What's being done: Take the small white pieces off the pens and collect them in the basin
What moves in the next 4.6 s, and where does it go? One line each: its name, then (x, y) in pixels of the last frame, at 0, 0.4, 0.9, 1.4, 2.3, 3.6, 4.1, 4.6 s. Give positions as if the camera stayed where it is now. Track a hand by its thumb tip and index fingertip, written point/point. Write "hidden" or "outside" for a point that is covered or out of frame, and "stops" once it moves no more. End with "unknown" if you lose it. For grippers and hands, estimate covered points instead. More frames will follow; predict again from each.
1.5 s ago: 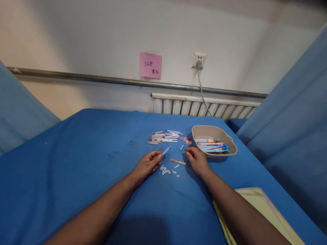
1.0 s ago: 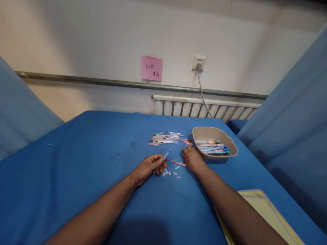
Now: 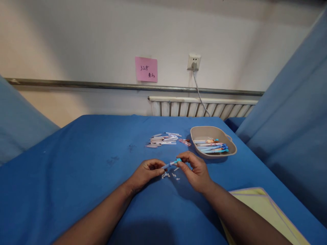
light blue pen barrel: (168, 166) (168, 165) (170, 166) (170, 168) (170, 166) (220, 136) hidden hidden
teal pen topper with white stem: (178, 161) (178, 161) (178, 159) (180, 160) (178, 158) (228, 133) (218, 136) hidden
left hand: (166, 171)/(167, 169) (166, 170)/(166, 169) (167, 170)/(168, 173) (168, 171)/(169, 174) (168, 170)/(168, 173) (220, 137)/(218, 137) (215, 144)/(214, 142) (183, 147)/(184, 145)
right hand: (180, 163)/(177, 159) (181, 164)/(176, 159) (178, 162)/(176, 158) (173, 166)/(174, 160) (177, 159)/(178, 160) (170, 174)/(167, 171) (172, 173)/(161, 166) (173, 167)/(170, 168)

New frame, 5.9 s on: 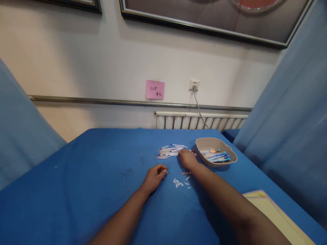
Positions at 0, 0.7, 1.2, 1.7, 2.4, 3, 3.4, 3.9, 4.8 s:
left hand: (167, 171)/(168, 170) (161, 161)/(163, 155) (166, 162)/(165, 161) (169, 159)/(170, 155) (168, 159)/(170, 156) (169, 158)/(172, 156) (170, 159)/(171, 159) (172, 155)/(172, 156) (166, 156)/(165, 152)
right hand: (181, 157)/(179, 156) (189, 161)/(188, 163) (189, 157)/(188, 161) (186, 157)/(186, 159) (186, 157)/(185, 159) (185, 156)/(184, 158) (184, 156)/(184, 158) (184, 156)/(185, 158) (181, 159)/(178, 162)

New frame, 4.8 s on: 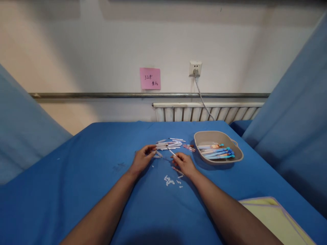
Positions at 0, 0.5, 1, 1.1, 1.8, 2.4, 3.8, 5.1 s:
pink patterned pen barrel: (177, 170) (177, 170) (177, 170) (177, 170) hidden hidden (177, 169) (176, 163)
white pen refill: (172, 152) (173, 153) (172, 154) (172, 153) (169, 158) (168, 160) (162, 157) (168, 167)
translucent grey pen grip: hidden hidden (160, 164) (159, 166) (155, 157) (157, 159) (157, 164) (162, 170)
left hand: (157, 153)/(157, 148) (158, 160)/(157, 160) (162, 166)/(162, 165) (162, 167)/(162, 166) (155, 158)/(155, 158) (157, 160)/(158, 159) (162, 164)/(165, 157) (167, 172)/(172, 167)
right hand: (173, 157)/(171, 159) (174, 157)/(171, 160) (174, 157)/(171, 160) (173, 158)/(171, 160) (172, 162)/(171, 166) (171, 163)/(171, 168) (175, 169)/(177, 166) (173, 161)/(176, 162)

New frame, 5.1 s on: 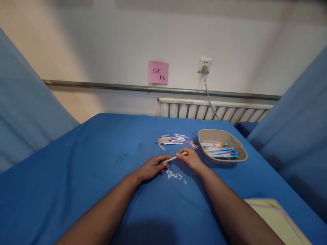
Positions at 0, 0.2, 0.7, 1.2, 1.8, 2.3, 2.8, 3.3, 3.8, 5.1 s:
pink patterned pen barrel: (179, 156) (178, 157) (177, 158) (176, 155) (174, 159) (174, 160) (173, 159) (177, 155) (177, 155) (176, 138)
translucent grey pen grip: (165, 162) (164, 163) (165, 162) (165, 159) (167, 160) (167, 162) (166, 159) (164, 155) (167, 155) (166, 144)
left hand: (170, 164)/(174, 160) (170, 165)/(174, 163) (170, 164)/(173, 162) (169, 159)/(172, 160) (170, 161)/(173, 161) (170, 162)/(173, 163) (169, 161)/(173, 160) (163, 149)/(164, 153) (165, 153)/(164, 155) (168, 147)/(165, 146)
right hand: (176, 154)/(179, 156) (174, 158)/(176, 158) (173, 161)/(175, 160) (172, 157)/(172, 156) (171, 159)/(173, 160) (172, 159)/(174, 161) (172, 158)/(174, 159) (174, 155)/(175, 156) (174, 155)/(175, 157) (185, 141)/(178, 149)

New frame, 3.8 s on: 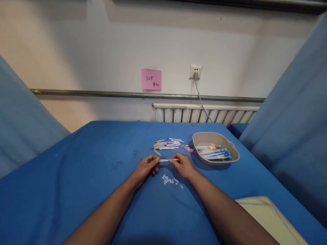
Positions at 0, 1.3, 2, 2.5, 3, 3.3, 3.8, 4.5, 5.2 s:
pink patterned pen barrel: (173, 160) (171, 144) (209, 142) hidden hidden hidden hidden hidden hidden
translucent grey pen grip: (163, 161) (161, 150) hidden hidden hidden hidden hidden hidden hidden
translucent grey pen grip: (157, 152) (157, 152) (157, 152) (157, 152) (157, 152) (156, 155) (149, 151) (155, 159) (159, 160)
white pen refill: hidden hidden hidden hidden hidden hidden (163, 157) (171, 159) (171, 160)
left hand: (161, 159)/(160, 161) (163, 152)/(160, 152) (205, 143)/(206, 142) (165, 144)/(166, 143) (151, 155)/(155, 150) (155, 156)/(158, 154) (150, 152)/(150, 153) (155, 161)/(156, 160) (158, 161)/(160, 161)
right hand: (170, 161)/(171, 162) (180, 145)/(174, 154) unknown

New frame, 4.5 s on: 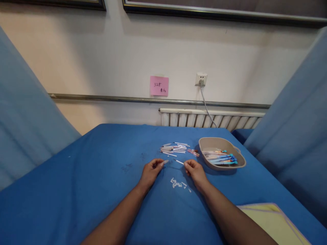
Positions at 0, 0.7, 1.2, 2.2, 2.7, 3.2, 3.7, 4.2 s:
translucent grey pen grip: (165, 162) (168, 163) (169, 164) (169, 167) (169, 167) (169, 166) (162, 169) (162, 168)
white pen refill: (180, 162) (179, 163) (180, 163) (177, 166) (177, 172) (173, 163) (167, 161) (167, 160)
left hand: (165, 163)/(165, 163) (167, 164)/(168, 163) (167, 165)/(168, 164) (170, 168)/(170, 167) (176, 175)/(180, 173) (171, 167)/(172, 165) (166, 163)/(170, 162) (165, 163)/(169, 162)
right hand: (184, 163)/(184, 166) (184, 161)/(185, 165) (185, 161)/(185, 164) (181, 165)/(180, 166) (175, 174)/(173, 165) (190, 162)/(190, 152) (191, 162)/(191, 151) (192, 161)/(191, 157)

